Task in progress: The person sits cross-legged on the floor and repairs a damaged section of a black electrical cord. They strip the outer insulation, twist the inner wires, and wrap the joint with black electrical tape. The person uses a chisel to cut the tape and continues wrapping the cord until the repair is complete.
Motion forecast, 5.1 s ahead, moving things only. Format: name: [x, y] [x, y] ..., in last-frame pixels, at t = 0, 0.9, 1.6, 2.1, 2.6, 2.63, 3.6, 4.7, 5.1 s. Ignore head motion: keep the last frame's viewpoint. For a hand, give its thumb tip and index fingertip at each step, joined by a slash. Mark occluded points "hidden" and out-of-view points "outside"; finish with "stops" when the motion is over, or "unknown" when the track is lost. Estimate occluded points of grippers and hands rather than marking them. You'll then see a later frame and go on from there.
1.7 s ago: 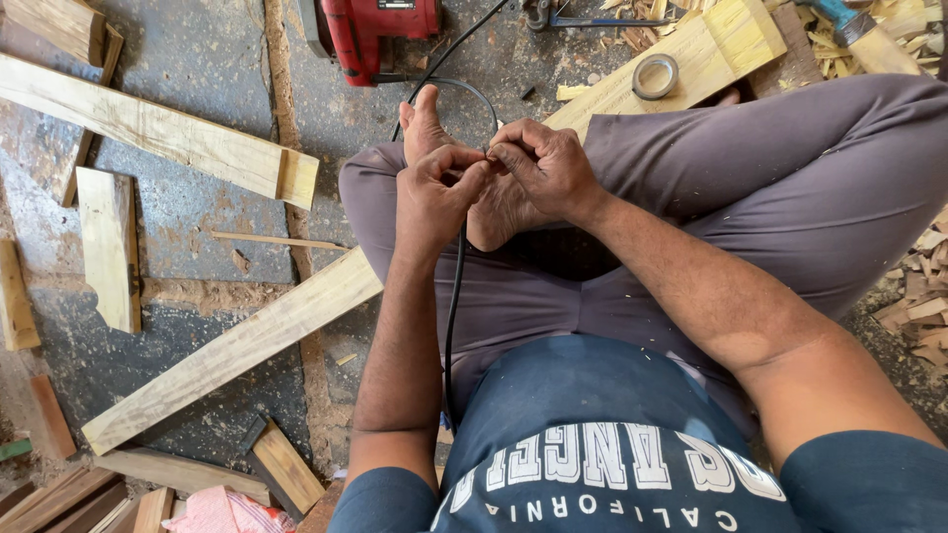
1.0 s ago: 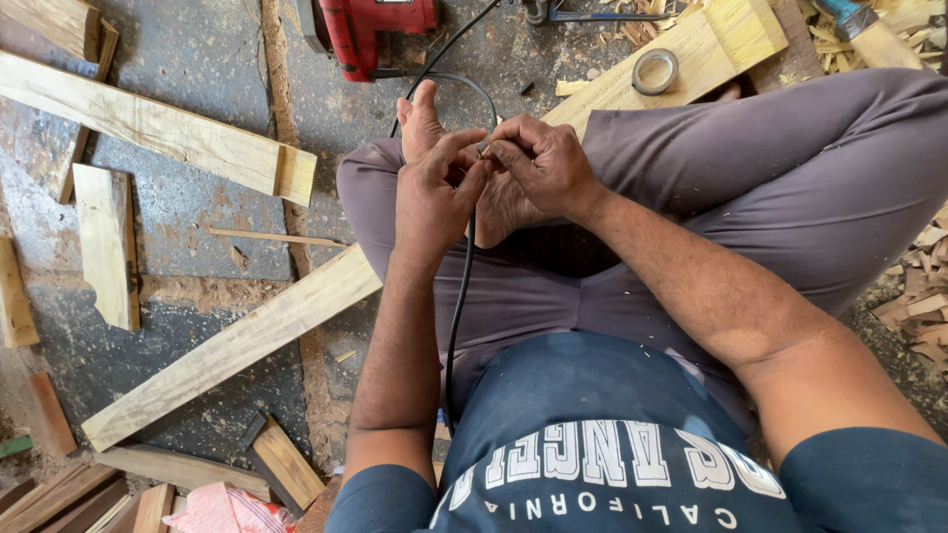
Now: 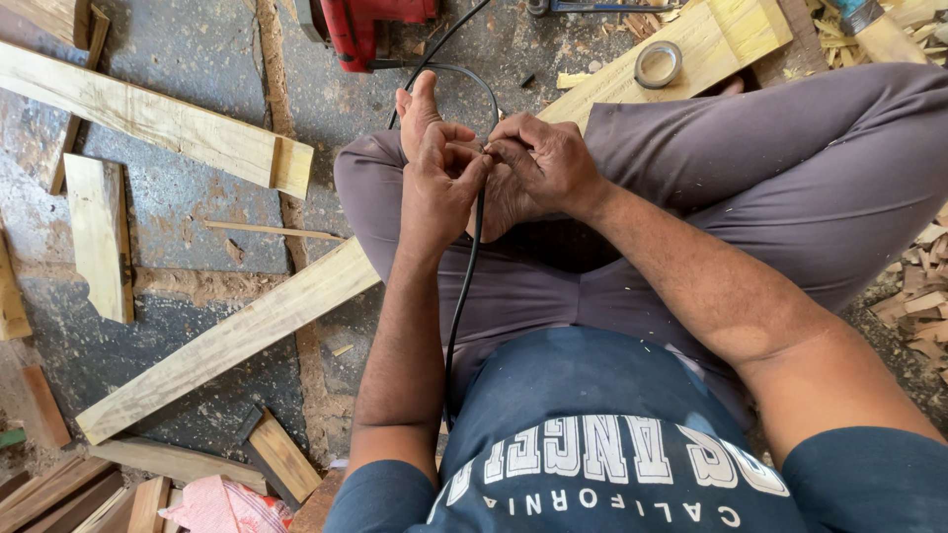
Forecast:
black electrical cord: [487, 151] [490, 156] [496, 159] [501, 155] [496, 146] [495, 146] [524, 155] [515, 159] [508, 154]
left hand: [486, 157]/[472, 137] [486, 161]/[480, 152] [489, 164]/[488, 169] [504, 168]/[502, 170] [514, 173]/[509, 175] [515, 174]/[509, 176] [533, 181]/[527, 184] [522, 177]/[514, 177] [521, 178]/[513, 180]
right hand: [493, 146]/[493, 140] [493, 144]/[495, 142] [508, 150]/[510, 148] [532, 152]/[529, 144] [527, 176]/[499, 151] [529, 172]/[500, 151] [538, 170]/[506, 128] [550, 134]/[542, 124] [536, 166]/[526, 158]

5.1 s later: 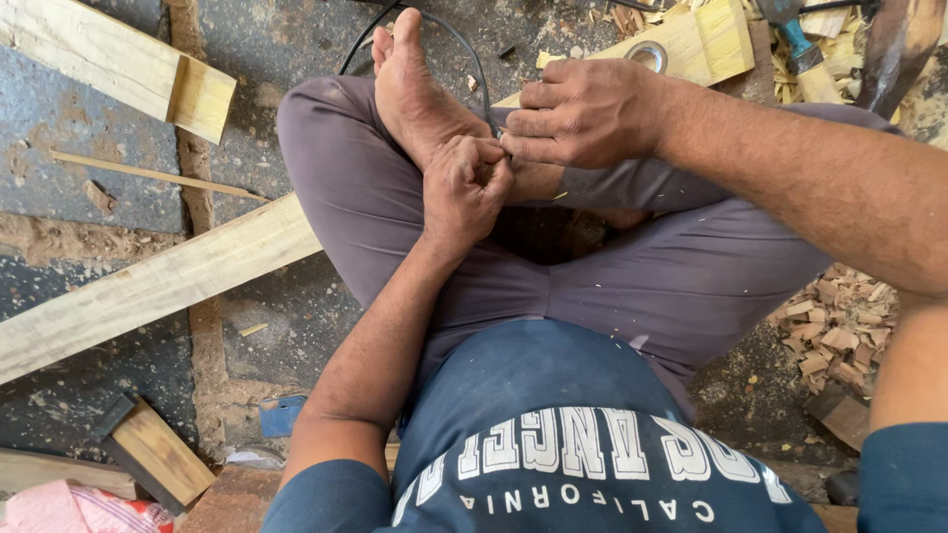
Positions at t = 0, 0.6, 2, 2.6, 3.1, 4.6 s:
black electrical cord: [495, 130] [504, 141] [495, 143] [491, 143] [498, 142] [484, 171]
left hand: [502, 158]/[494, 160] [505, 163]/[498, 161] [490, 160]/[482, 162] [486, 158]/[480, 157] [490, 159]/[491, 148] [471, 158]/[470, 151]
right hand: [525, 149]/[515, 138] [523, 128]/[548, 148] [516, 156]/[515, 139] [504, 157]/[501, 160] [504, 169]/[508, 162] [477, 164]/[480, 155]

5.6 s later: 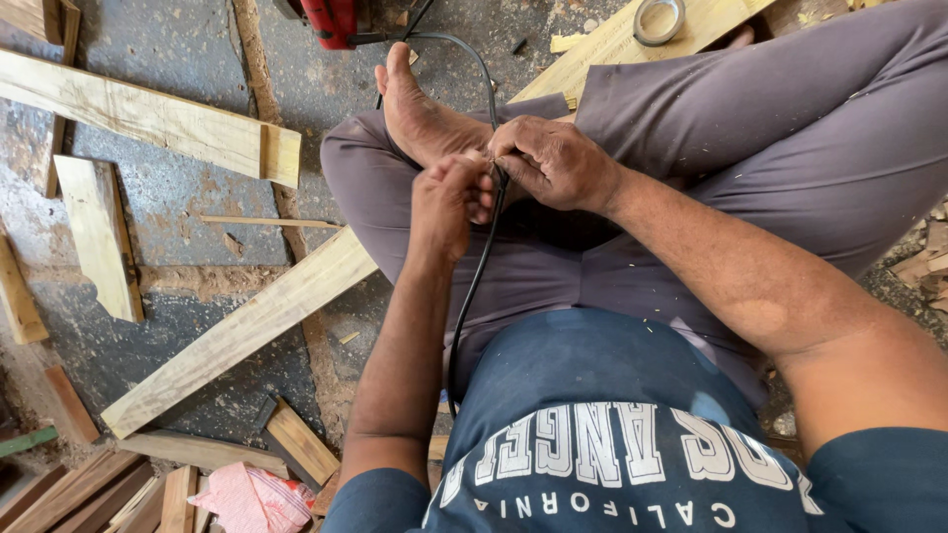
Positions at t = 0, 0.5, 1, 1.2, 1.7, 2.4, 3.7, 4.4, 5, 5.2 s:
left hand: [470, 155]/[473, 160] [486, 173]/[486, 149] [489, 176]/[469, 149] [495, 168]/[486, 149] [463, 169]/[465, 157] [479, 178]/[478, 189] [489, 189]/[488, 187] [462, 182]/[473, 191] [483, 187]/[486, 197] [489, 190]/[494, 204]
right hand: [496, 160]/[501, 152] [495, 161]/[497, 150] [495, 164]/[495, 153] [495, 161]/[495, 150] [496, 173]/[495, 163] [495, 176]/[492, 159] [500, 179]/[502, 174] [501, 174]/[507, 173] [499, 178]/[507, 174] [513, 187]/[520, 174]

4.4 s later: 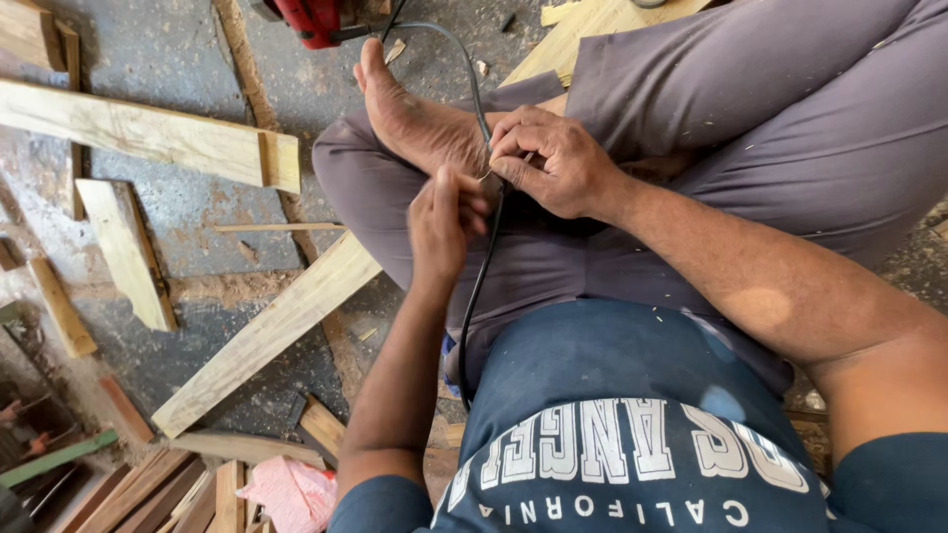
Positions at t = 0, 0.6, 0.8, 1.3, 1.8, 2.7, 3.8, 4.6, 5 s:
black electrical cord: [501, 184] [492, 178] [503, 156] [554, 147] [589, 131] [609, 122] [610, 121] [587, 131] [585, 139]
left hand: [457, 176]/[470, 183] [480, 179]/[484, 189] [487, 181]/[493, 195] [547, 161]/[563, 170] [599, 144]/[610, 143] [621, 147]/[620, 128] [626, 153]/[624, 131] [602, 137]/[616, 160] [589, 145]/[602, 163]
right hand: [495, 165]/[503, 163] [493, 170]/[501, 164] [507, 178]/[513, 165] [568, 153]/[575, 156] [596, 146]/[600, 128] [651, 130]/[635, 105] [649, 142]/[635, 123] [605, 141]/[607, 131] [603, 155]/[599, 140]

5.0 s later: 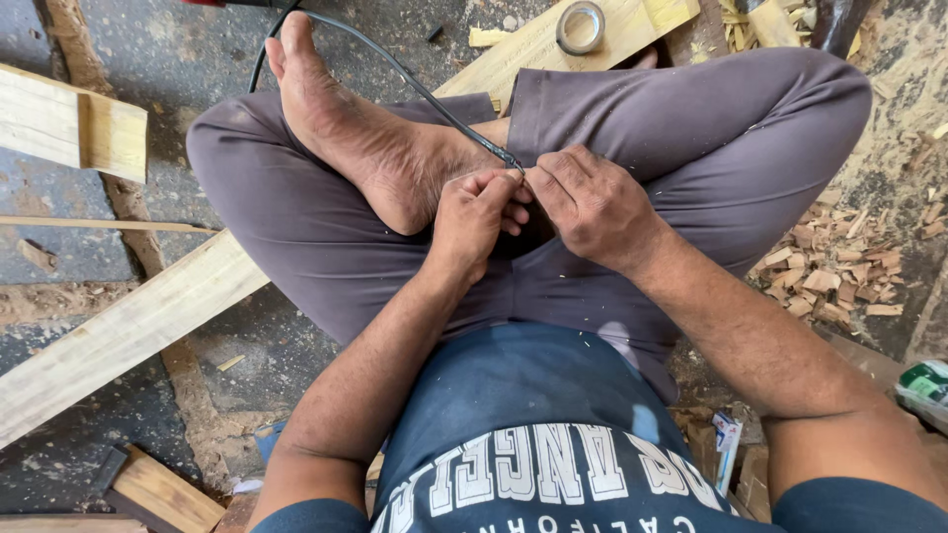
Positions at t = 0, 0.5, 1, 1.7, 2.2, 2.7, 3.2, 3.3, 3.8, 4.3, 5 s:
black electrical cord: [517, 166] [515, 162] [516, 164] [510, 162] [507, 160] [502, 158] [506, 164] [508, 168] [485, 194] [484, 200] [485, 204]
left hand: [515, 172]/[525, 191] [513, 176]/[523, 176] [508, 171]/[523, 173] [506, 175]/[523, 179] [501, 173]/[511, 172] [500, 169]/[507, 175] [509, 173]/[510, 179] [507, 176]/[510, 181] [474, 200]/[483, 204] [474, 208]/[480, 207] [478, 206]/[481, 218]
right hand: [538, 185]/[537, 170] [531, 166]/[531, 171] [537, 176]/[545, 162] [536, 161]/[525, 154] [521, 164]/[520, 170] [519, 165]/[522, 170] [519, 194]/[534, 155] [518, 194]/[533, 159] [498, 216]/[521, 183] [487, 225]/[499, 216] [492, 235]/[518, 217]

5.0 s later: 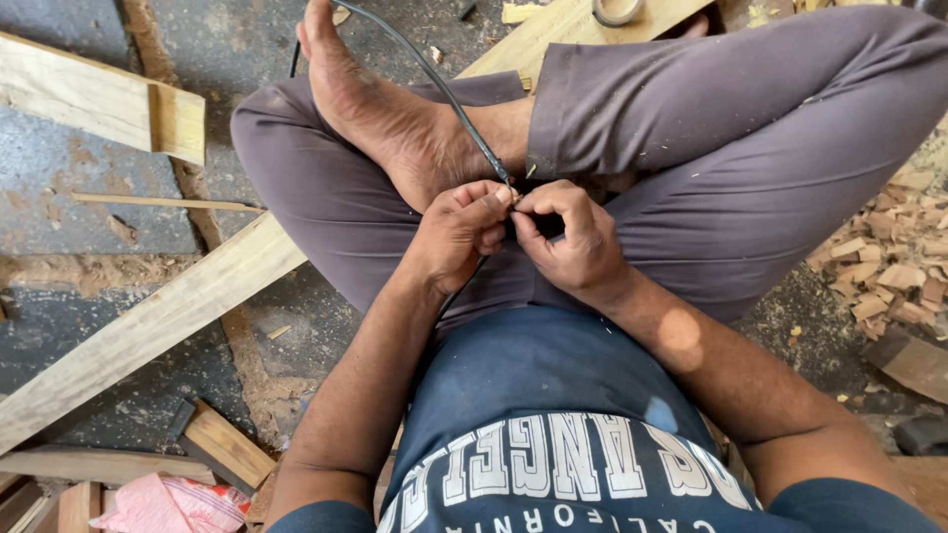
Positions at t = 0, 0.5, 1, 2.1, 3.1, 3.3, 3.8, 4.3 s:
black electrical cord: [510, 185] [519, 181] [534, 183] [546, 172] [545, 175] [545, 178] [522, 177] [494, 161]
left hand: [503, 188]/[507, 200] [518, 190]/[523, 199] [537, 200]/[536, 197] [554, 201]/[551, 188] [555, 206]/[548, 196] [552, 207]/[546, 201] [530, 200]/[523, 194] [501, 192]/[495, 198]
right hand: [515, 217]/[540, 199] [538, 197]/[529, 178] [552, 191]/[556, 202] [568, 165]/[574, 154] [571, 183]/[569, 162] [578, 197]/[567, 177] [538, 193]/[547, 188] [531, 192]/[520, 167]

